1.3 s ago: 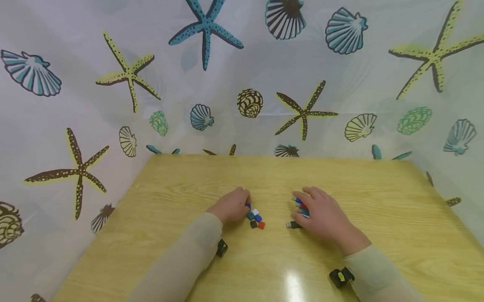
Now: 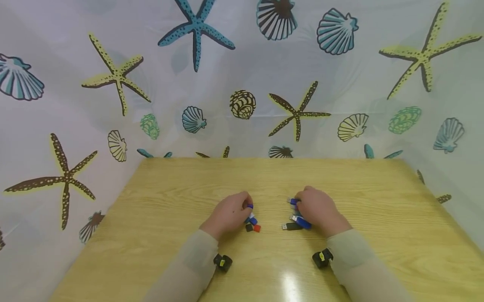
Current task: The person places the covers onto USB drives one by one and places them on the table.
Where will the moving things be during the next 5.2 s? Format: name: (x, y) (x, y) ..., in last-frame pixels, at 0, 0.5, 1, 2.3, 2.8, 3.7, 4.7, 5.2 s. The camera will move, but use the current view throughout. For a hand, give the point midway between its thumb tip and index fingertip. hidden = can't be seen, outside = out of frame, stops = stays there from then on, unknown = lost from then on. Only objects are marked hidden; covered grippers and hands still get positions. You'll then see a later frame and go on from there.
dark blue USB drive: (295, 201) (296, 202) (284, 197) (267, 206) stops
dark blue USB cap: (250, 206) (251, 207) (253, 205) (257, 205) stops
rounded blue USB drive: (302, 222) (312, 235) stops
right hand: (296, 199) (296, 199) (284, 197) (267, 204) stops

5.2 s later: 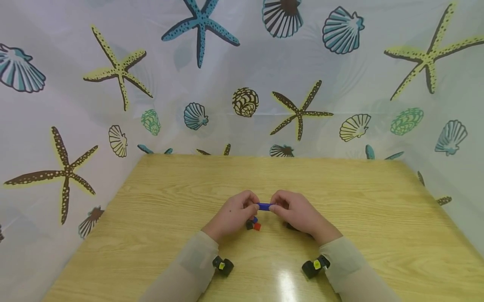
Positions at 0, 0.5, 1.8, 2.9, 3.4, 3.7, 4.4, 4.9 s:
dark blue USB drive: (267, 206) (271, 204) (295, 194) (296, 200) stops
dark blue USB cap: (261, 206) (265, 203) (290, 192) (290, 198) stops
left hand: (260, 202) (259, 202) (258, 201) (258, 202) (260, 212) (260, 222) (256, 228) (260, 219)
right hand: (270, 204) (273, 201) (297, 190) stops

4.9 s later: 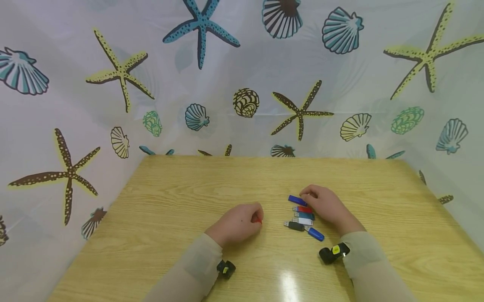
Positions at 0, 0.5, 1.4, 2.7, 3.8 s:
red USB drive: (303, 210) (303, 210) (300, 207) (294, 200) (276, 209)
red USB cap: (259, 220) (260, 216) (260, 211) stops
left hand: (261, 219) (262, 214) (262, 210) stops
right hand: (299, 193) (297, 199) (300, 205) (294, 201) (279, 208)

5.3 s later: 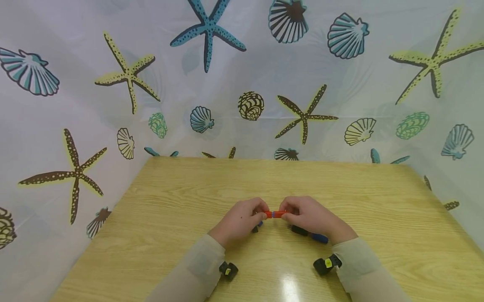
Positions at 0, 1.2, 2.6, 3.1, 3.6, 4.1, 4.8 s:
red USB drive: (279, 215) (278, 214) (290, 196) (298, 196) (299, 206) stops
red USB cap: (268, 215) (271, 215) (286, 194) (294, 195) (295, 206) stops
left hand: (269, 212) (269, 214) (266, 210) (266, 209) (265, 209) (263, 209) (258, 222)
right hand: (281, 213) (280, 211) (290, 192) (298, 194) stops

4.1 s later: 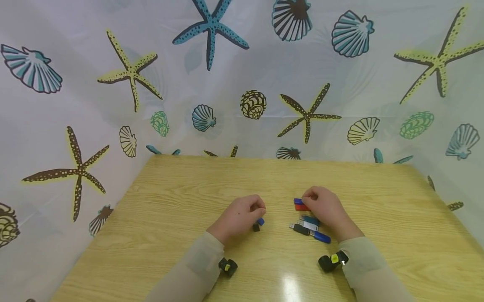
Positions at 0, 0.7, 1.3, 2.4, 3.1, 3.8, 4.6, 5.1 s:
black USB drive: (300, 229) (300, 229) (300, 229) (300, 229) (298, 229) (294, 229) (283, 211) (279, 216)
black USB cap: (256, 227) (256, 227) (253, 223) (257, 212) (259, 212) (260, 212) (262, 212) (265, 214)
left hand: (265, 209) (259, 221) (257, 226) (261, 212) (262, 212) (263, 212) stops
right hand: (301, 196) (300, 195) (299, 195) (299, 218) (297, 223) (296, 226) (286, 210) (284, 214)

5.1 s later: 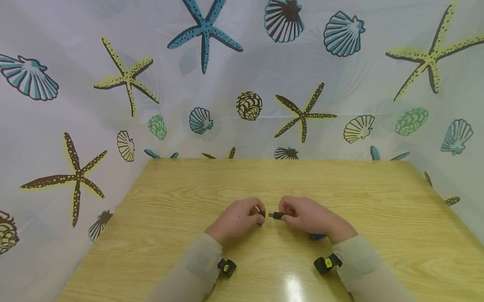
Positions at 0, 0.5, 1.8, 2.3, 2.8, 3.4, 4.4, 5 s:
black USB drive: (278, 216) (276, 216) (275, 214) (275, 212) (287, 200) (303, 201) (304, 210) (306, 209)
black USB cap: (262, 214) (264, 215) (268, 214) (268, 212) (281, 199) (299, 200) (298, 210) (298, 208)
left hand: (265, 213) (267, 213) (266, 213) (268, 212) (265, 207) (262, 206) (260, 210) (263, 223)
right hand: (282, 213) (280, 213) (277, 210) (277, 209) (290, 197) (308, 198) stops

